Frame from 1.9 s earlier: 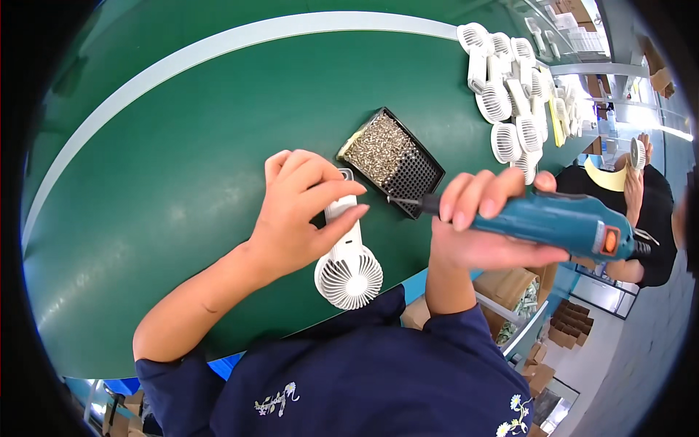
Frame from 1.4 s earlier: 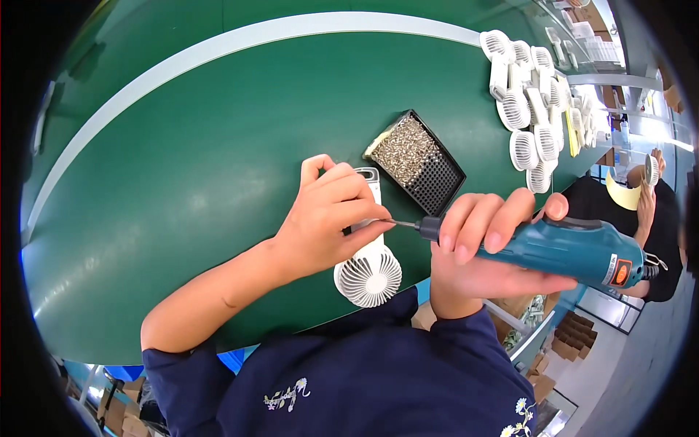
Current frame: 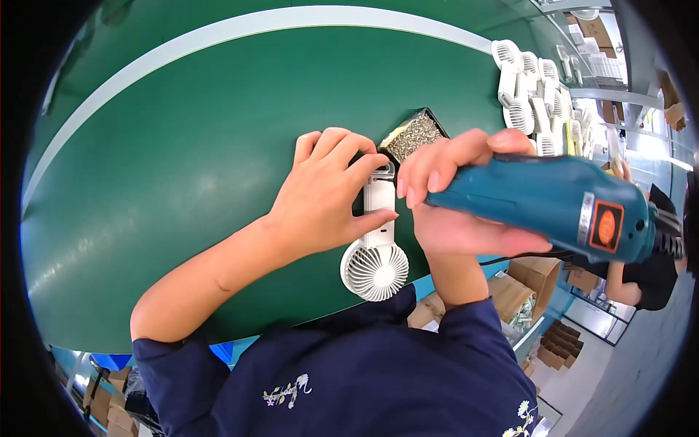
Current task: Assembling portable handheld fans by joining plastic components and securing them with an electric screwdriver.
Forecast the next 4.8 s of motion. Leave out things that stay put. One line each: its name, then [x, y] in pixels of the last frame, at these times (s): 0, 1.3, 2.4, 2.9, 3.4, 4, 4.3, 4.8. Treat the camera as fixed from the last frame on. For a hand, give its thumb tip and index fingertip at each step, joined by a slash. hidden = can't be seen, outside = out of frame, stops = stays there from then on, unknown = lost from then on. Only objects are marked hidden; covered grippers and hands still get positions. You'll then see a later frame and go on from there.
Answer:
teal electric screwdriver: [530, 201] [524, 282] hidden hidden [586, 227] [556, 202] [551, 203] [546, 124]
white handheld fan: [377, 240] [447, 281] [508, 143] stops
white handheld fan: hidden hidden hidden [86, 79] [390, 190] [395, 231] [397, 232] [341, 431]
left hand: [385, 212]/[383, 166] [406, 281]/[446, 259] unknown
right hand: [549, 273]/[505, 136] [528, 299]/[529, 266] [511, 226]/[484, 200] [518, 194]/[483, 187] [581, 269]/[593, 193] [569, 239]/[546, 168] [562, 238]/[533, 166] [571, 214]/[537, 180]

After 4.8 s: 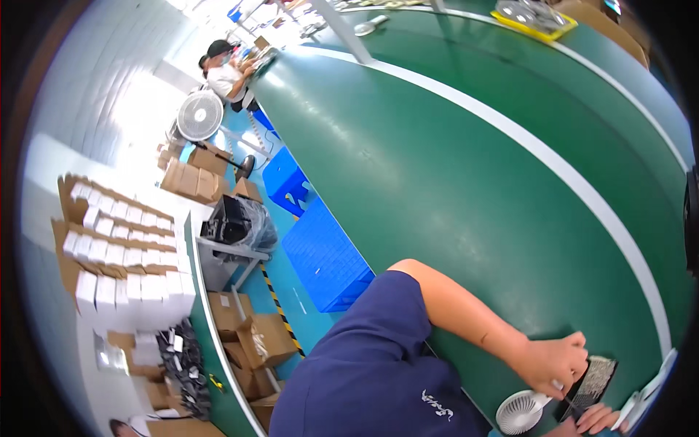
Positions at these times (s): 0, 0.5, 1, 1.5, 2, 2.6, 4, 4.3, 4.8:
teal electric screwdriver: hidden hidden outside outside hidden [626, 411] [607, 427] hidden hidden
white handheld fan: [529, 406] [563, 375] [545, 392] [545, 391] [544, 392] [517, 407] [542, 389] stops
left hand: [553, 400]/[554, 394] [547, 364]/[561, 364] [541, 368]/[571, 351] [542, 382]/[556, 379] [527, 397]/[541, 395] [543, 352]/[549, 348] [531, 390]/[551, 380] stops

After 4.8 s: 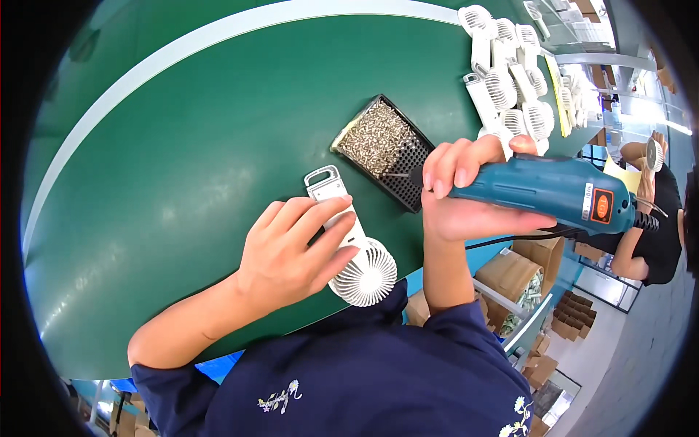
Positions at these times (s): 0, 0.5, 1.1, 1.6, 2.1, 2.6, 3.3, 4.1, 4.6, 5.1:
teal electric screwdriver: [533, 188] [523, 206] [498, 207] [489, 204] [490, 211] [469, 232] [535, 283] [453, 239] [468, 229] [471, 238]
white handheld fan: [352, 243] [352, 243] [351, 242] [352, 245] [353, 245] [354, 244] [360, 260] [523, 89] [529, 100] [529, 100]
left hand: [346, 246]/[345, 219] [346, 248]/[345, 219] [349, 247]/[349, 224] [349, 244]/[348, 223] [353, 243]/[350, 224] [349, 244]/[350, 222] [325, 266]/[348, 237] [515, 90]/[524, 71] [138, 68]/[112, 53] unknown
right hand: [556, 235]/[523, 135] [541, 271]/[506, 153] [546, 268]/[482, 129] [544, 256]/[478, 122] [539, 270]/[472, 128] [504, 290]/[440, 152] [537, 305]/[538, 265] [463, 248]/[441, 223] [485, 234]/[464, 206] [488, 242]/[466, 216]

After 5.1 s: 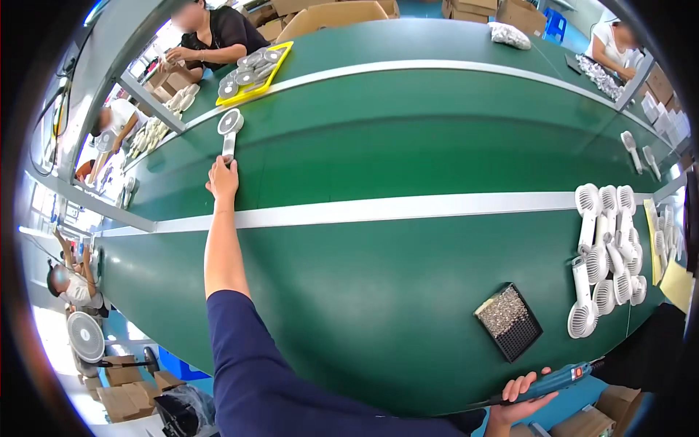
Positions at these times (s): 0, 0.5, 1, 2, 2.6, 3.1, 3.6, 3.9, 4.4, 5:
teal electric screwdriver: [544, 385] [543, 380] [591, 380] [594, 319] [593, 343] [556, 335] [554, 330] [548, 338] [549, 332] [544, 344]
white handheld fan: [229, 133] [244, 173] [474, 344] [485, 340] [467, 351] [452, 355] stops
left hand: [233, 164]/[224, 162] [190, 156]/[185, 149] [418, 261]/[422, 242] [455, 334]/[465, 297] [460, 342]/[465, 299] [465, 341]/[468, 303] [465, 341]/[469, 304] [465, 341]/[470, 308] [463, 343]/[469, 322] [462, 344]/[468, 321]
right hand: [556, 389]/[546, 367] [557, 388]/[543, 361] [600, 401]/[605, 355] [603, 354]/[595, 287] [603, 386]/[607, 306] [577, 371]/[561, 296] [576, 364]/[556, 289] [565, 377]/[548, 298] [569, 372]/[550, 293] [566, 381]/[549, 306]

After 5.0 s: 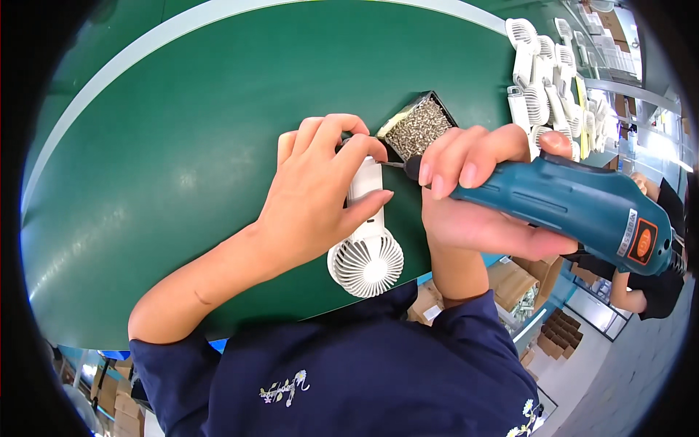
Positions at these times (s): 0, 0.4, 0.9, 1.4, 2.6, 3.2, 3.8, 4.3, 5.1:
teal electric screwdriver: [546, 199] [550, 200] [568, 234] [575, 185] [568, 246] [572, 202] [555, 158] [526, 136] [545, 224]
white handheld fan: [366, 229] [366, 230] [367, 227] [371, 227] [368, 231] [391, 231] [348, 235] [348, 249] [362, 233]
left hand: [375, 196]/[378, 158] [376, 191]/[378, 155] [377, 190]/[378, 158] [369, 193]/[371, 161] [384, 212]/[386, 202] [355, 204]/[359, 196] [307, 165]/[314, 150] [307, 185]/[305, 144] [366, 207]/[360, 153]
right hand: [576, 266]/[562, 129] [563, 273]/[548, 119] [584, 300]/[607, 174] [593, 228]/[577, 143] [600, 296]/[610, 194] [564, 259]/[497, 130] [562, 257]/[497, 98] [518, 255]/[460, 123] [549, 313]/[523, 117]

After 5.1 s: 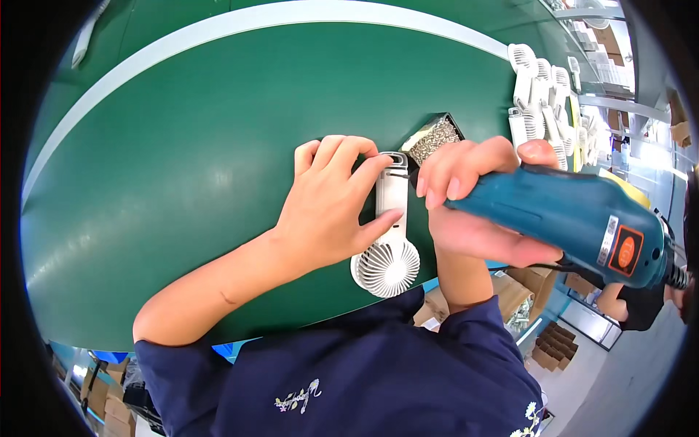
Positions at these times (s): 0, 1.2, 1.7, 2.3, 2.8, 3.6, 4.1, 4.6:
teal electric screwdriver: [546, 212] [535, 273] [519, 299] [502, 260] [499, 248] [486, 225] [568, 222] [557, 210]
white handheld fan: [388, 234] [399, 264] [546, 195] [553, 195] stops
white handheld fan: hidden hidden hidden hidden hidden [438, 243] [445, 231] [426, 225]
left hand: [388, 212]/[386, 163] [348, 254]/[386, 231] [527, 187]/[530, 183] [503, 97]/[524, 76] [135, 1]/outside [320, 120]/[321, 85] [396, 197]/[389, 139] [398, 207]/[398, 143]
right hand: [554, 285]/[529, 136] [539, 290]/[536, 253] [519, 312]/[522, 280] [504, 272]/[498, 236] [499, 258]/[480, 226] [497, 242]/[479, 204] [573, 267]/[574, 181] [572, 251]/[570, 172]

